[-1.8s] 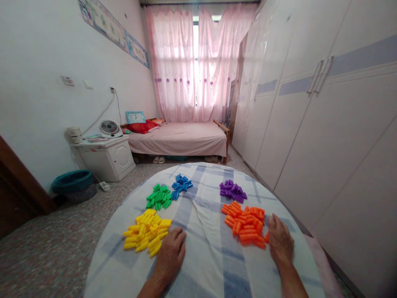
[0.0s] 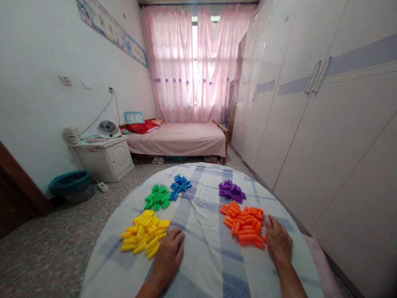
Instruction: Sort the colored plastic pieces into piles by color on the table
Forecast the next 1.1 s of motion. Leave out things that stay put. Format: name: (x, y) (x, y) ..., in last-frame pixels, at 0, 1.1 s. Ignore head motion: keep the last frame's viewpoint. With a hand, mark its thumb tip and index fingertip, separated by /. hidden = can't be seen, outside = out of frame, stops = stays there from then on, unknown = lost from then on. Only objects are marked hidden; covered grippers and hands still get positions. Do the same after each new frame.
right hand: (269, 226)/(266, 218) (251, 214)/(250, 208)

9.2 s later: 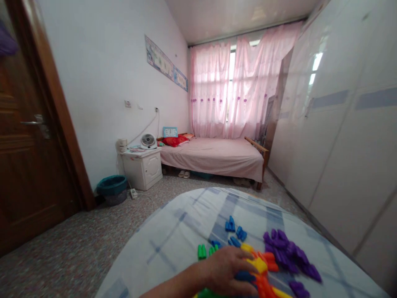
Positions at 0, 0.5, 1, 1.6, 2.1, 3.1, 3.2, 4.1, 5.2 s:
heap of mixed-color plastic pieces: (251, 267) (240, 279) (243, 281) outside outside outside outside (238, 280) (232, 283)
left hand: (252, 289)/(260, 275) (215, 220)/(217, 216) (243, 224)/(246, 224) (230, 243)/(238, 249) (193, 276)/(198, 268) outside/(229, 290) outside (238, 293)/(231, 263) (224, 231)/(230, 231)

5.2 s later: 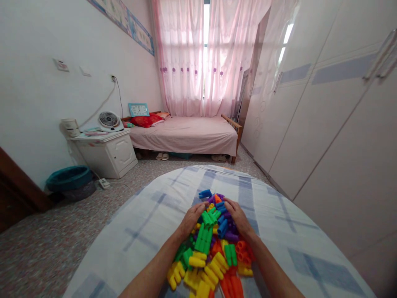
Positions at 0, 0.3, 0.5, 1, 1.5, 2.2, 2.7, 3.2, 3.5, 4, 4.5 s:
heap of mixed-color plastic pieces: (212, 242) (213, 255) (212, 256) (212, 235) (211, 261) (212, 275) (210, 281) (211, 294) (210, 282) (214, 259) (215, 258)
left hand: (204, 204)/(210, 202) (213, 216)/(220, 215) (199, 214)/(207, 218) (204, 190)/(206, 189) (207, 205)/(212, 211) (169, 261)/(171, 245) (202, 251)/(198, 233) outside/(207, 289) outside (206, 293)/(208, 259) (190, 215)/(188, 207)
right hand: (226, 203)/(222, 199) (221, 219)/(217, 210) (234, 230)/(226, 223) (222, 196)/(219, 194) (214, 214)/(209, 206) (267, 261)/(265, 243) (228, 250)/(229, 233) outside/(231, 284) outside (219, 289)/(218, 257) (241, 231)/(239, 218)

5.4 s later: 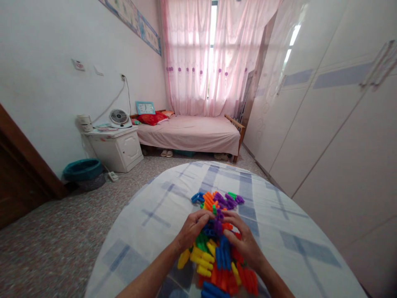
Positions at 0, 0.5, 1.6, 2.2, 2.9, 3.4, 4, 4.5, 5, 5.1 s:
heap of mixed-color plastic pieces: (215, 240) (216, 234) (214, 247) (215, 234) (213, 233) (212, 224) (211, 229) stops
left hand: (208, 213)/(215, 218) (197, 198)/(199, 195) (212, 283)/(214, 243) (205, 262)/(208, 228) (209, 293)/(202, 242) (207, 260)/(201, 226) (186, 229)/(183, 214) unknown
right hand: (225, 230)/(221, 222) (241, 203)/(238, 198) (224, 286)/(221, 245) (212, 270)/(208, 238) (227, 279)/(241, 244) (220, 257)/(231, 231) (228, 249)/(238, 229) (230, 248)/(239, 229) (237, 248)/(244, 230) (246, 245)/(252, 229)

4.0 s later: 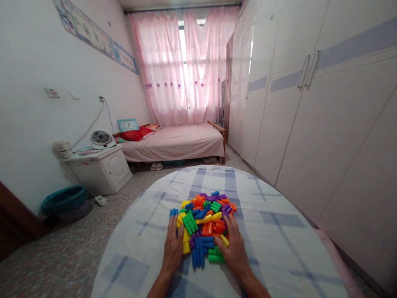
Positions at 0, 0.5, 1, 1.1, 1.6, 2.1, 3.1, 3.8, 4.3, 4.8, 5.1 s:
orange ridged plastic piece: hidden hidden hidden hidden hidden hidden (226, 209) (233, 210) (237, 209) (254, 208) (255, 209)
right hand: (219, 236)/(225, 217) (220, 235)/(226, 217) (227, 233)/(230, 217) (233, 228)/(237, 215) (227, 207)/(230, 201) (239, 212)/(240, 206) (230, 218)/(230, 208) (235, 216)/(237, 207) (240, 212)/(242, 203) (255, 210)/(258, 203) (240, 212)/(237, 202)

